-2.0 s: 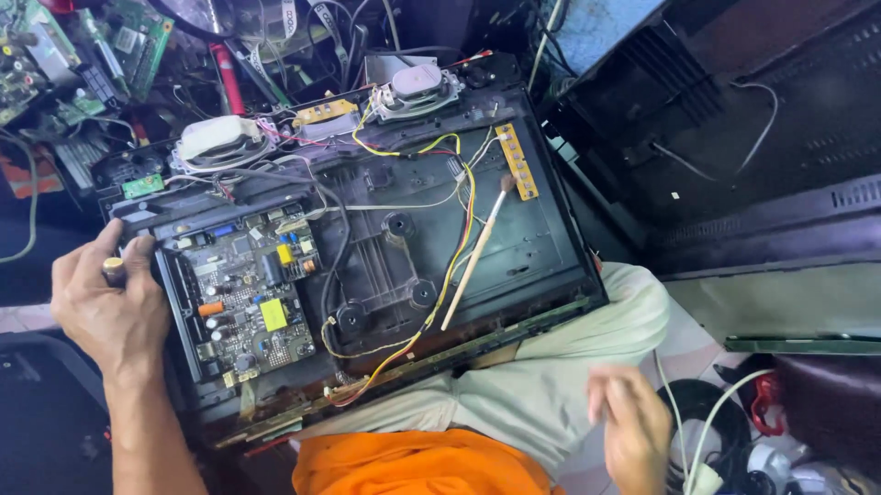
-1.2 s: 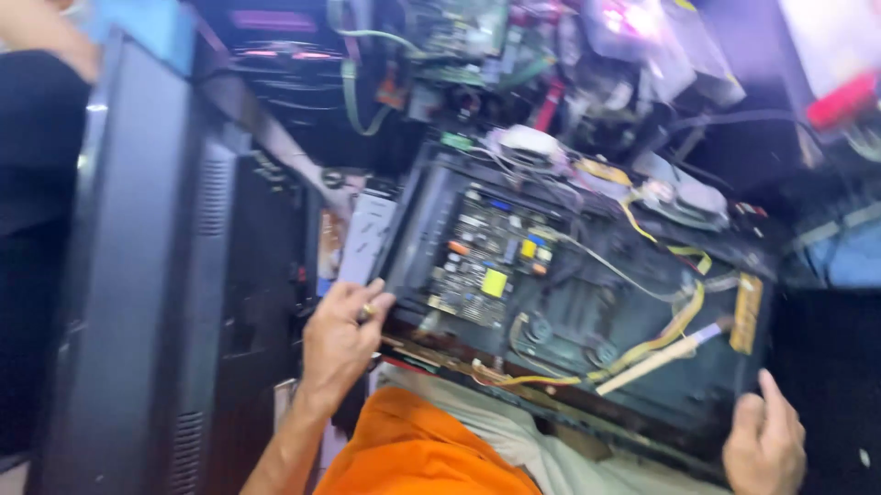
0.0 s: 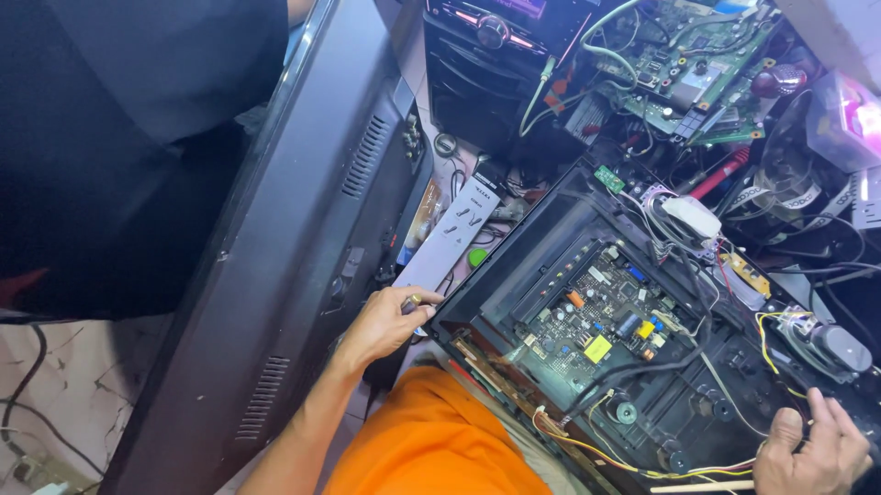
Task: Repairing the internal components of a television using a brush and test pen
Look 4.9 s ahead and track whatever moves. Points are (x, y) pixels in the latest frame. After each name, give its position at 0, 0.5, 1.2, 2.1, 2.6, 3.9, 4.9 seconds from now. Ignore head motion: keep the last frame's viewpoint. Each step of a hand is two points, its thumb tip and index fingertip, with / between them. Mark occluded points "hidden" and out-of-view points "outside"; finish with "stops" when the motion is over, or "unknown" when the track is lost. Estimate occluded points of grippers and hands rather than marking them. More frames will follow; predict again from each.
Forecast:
open black television chassis: (661, 355) (660, 354) (662, 361) (662, 366) (658, 371) stops
blue test pen: (410, 304) (405, 318) (445, 299) (455, 265) (482, 246) (519, 208) (741, 198)
left hand: (426, 313)/(435, 303) (424, 331)/(437, 312) (452, 302)/(450, 293) (474, 275)/(476, 285) (502, 256)/(496, 253) (543, 213)/(526, 211) (785, 217)/(741, 206)
right hand: (790, 413)/(815, 399) (780, 410)/(816, 394) (772, 414)/(808, 395) (769, 421)/(808, 401) (764, 430)/(805, 408) (737, 328)/(730, 311) (747, 323)/(727, 309)

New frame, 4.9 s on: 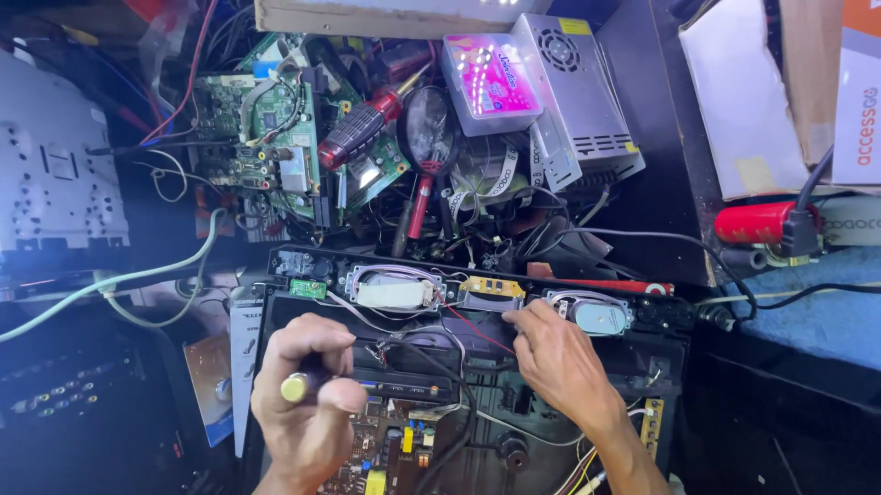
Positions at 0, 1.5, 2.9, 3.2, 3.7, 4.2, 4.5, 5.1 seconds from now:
open black television chassis: (468, 419) (469, 438) stops
blue test pen: (306, 381) (272, 345) (263, 350) stops
yellow speaker wire: hidden (525, 363) hidden hidden (533, 396) (535, 371) (538, 365) (545, 351)
left hand: (356, 387)/(350, 344) (281, 354)/(294, 320) (275, 359)/(274, 317) (269, 356)/(280, 317) (275, 357)/(285, 317) (285, 359)/(281, 317) (287, 356)/(282, 312) (275, 349)/(285, 312)
right hand: (524, 334)/(508, 319) (597, 335)/(572, 306) (507, 369)/(508, 350) (526, 361)/(505, 346) (505, 385)/(499, 377) (512, 368)/(513, 350) (506, 369)/(507, 357) (531, 354)/(511, 343)

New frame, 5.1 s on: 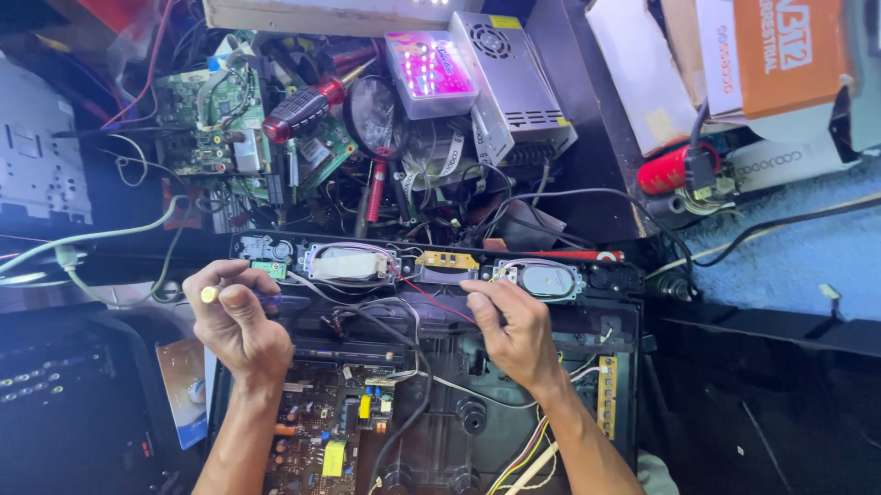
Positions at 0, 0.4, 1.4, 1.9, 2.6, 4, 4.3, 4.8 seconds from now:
blue test pen: (223, 293) (222, 290) (228, 283) (225, 285) (202, 300) (216, 332) (370, 333) (548, 347)
yellow speaker wire: (482, 292) (486, 285) hidden hidden hidden (472, 302) (479, 322) (492, 356)
left hand: (229, 288)/(242, 265) (233, 286)/(245, 263) (236, 281)/(244, 261) (237, 280)/(238, 263) (200, 295)/(215, 267) (195, 330)/(184, 299) (384, 342)/(362, 328) (493, 461)/(476, 445)
right hand: (470, 296)/(454, 289) (505, 284)/(481, 276) (472, 292)/(466, 277) (451, 313)/(453, 296) (486, 299)/(462, 281) (468, 302)/(465, 277) (441, 327)/(454, 284) (495, 302)/(483, 311)

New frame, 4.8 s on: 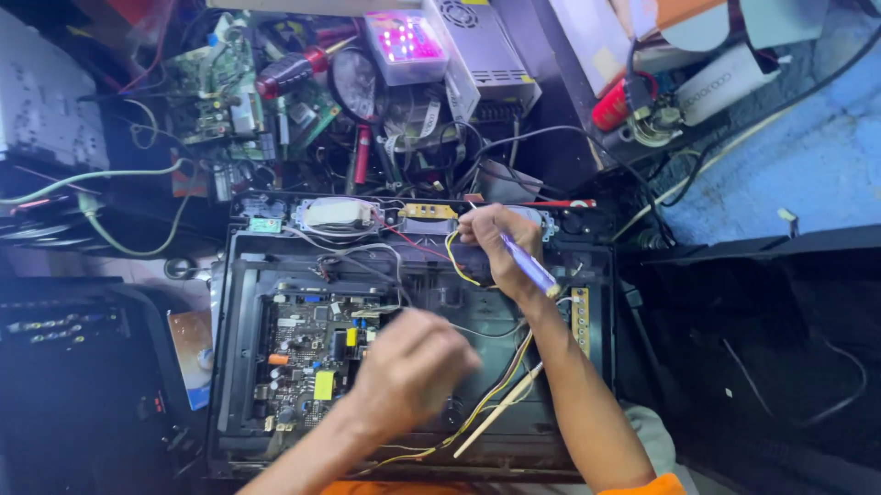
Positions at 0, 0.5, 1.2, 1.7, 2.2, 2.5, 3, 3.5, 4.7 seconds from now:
blue test pen: (523, 260) (532, 264) (523, 276) (516, 289) (574, 247) (562, 248) (552, 246) stops
wooden-handled brush: (501, 408) (519, 399) (366, 287) (431, 216) (447, 208) (463, 245) (460, 245) (462, 247) (424, 240)
left hand: (471, 346)/(453, 327) (501, 432)/(499, 413) (348, 334)/(365, 322) (421, 210)/(442, 208) (460, 207)/(460, 209) (481, 239)/(487, 235) (470, 238)/(472, 232) (482, 237)/(481, 233) (463, 228)/(456, 225)
right hand: (472, 221)/(462, 233) (487, 222)/(466, 222) (487, 221)/(487, 217) (467, 243)/(473, 212) (563, 183)/(548, 178) (553, 183)/(541, 182) (541, 184)/(533, 183) (534, 184)/(528, 182) (533, 183)/(526, 183)

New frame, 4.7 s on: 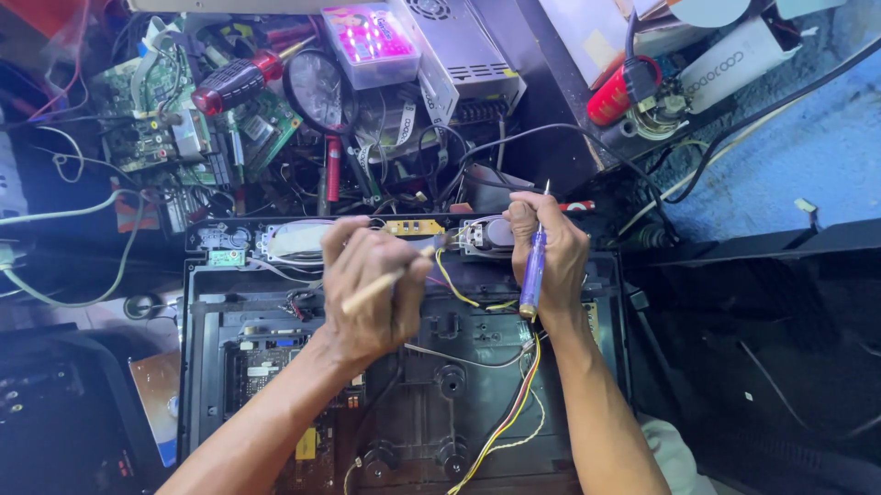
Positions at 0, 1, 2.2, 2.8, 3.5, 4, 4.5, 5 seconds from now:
wooden-handled brush: (390, 279) (413, 243) (391, 234) (391, 232) (402, 207) (398, 209) (412, 215) (400, 199)
left hand: (434, 264)/(427, 260) (435, 241)/(424, 246) (411, 224)/(401, 232) (410, 220)/(401, 222) (420, 213)/(414, 207) (416, 213)/(415, 214) (428, 220)/(434, 210) (422, 202)/(416, 203)

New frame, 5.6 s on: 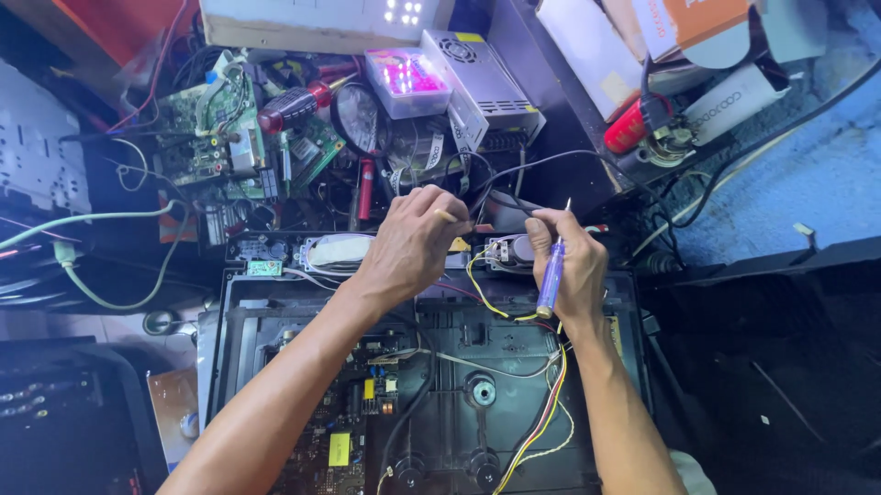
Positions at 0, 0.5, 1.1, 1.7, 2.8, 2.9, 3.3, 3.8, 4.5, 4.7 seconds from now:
blue test pen: (552, 274) (548, 274) (546, 275) (544, 271) (544, 272) (545, 272) (548, 287) stops
wooden-handled brush: (450, 219) (430, 184) (429, 205) (424, 198) (407, 188) (401, 192) (440, 219) (501, 193) stops
left hand: (464, 221)/(462, 222) (439, 204)/(435, 197) (448, 209)/(440, 206) (440, 207)/(431, 204) (426, 202)/(415, 202) (424, 199)/(414, 201) (450, 218)/(448, 214) (424, 229)/(426, 203) (416, 248)/(424, 232) (412, 246)/(416, 237)
right hand: (530, 219)/(532, 217) (527, 218)/(530, 219) (524, 220)/(529, 221) (521, 220)/(528, 222) (521, 219)/(528, 220) (521, 220)/(527, 221) (508, 234)/(522, 221) (522, 234)/(523, 232) stops

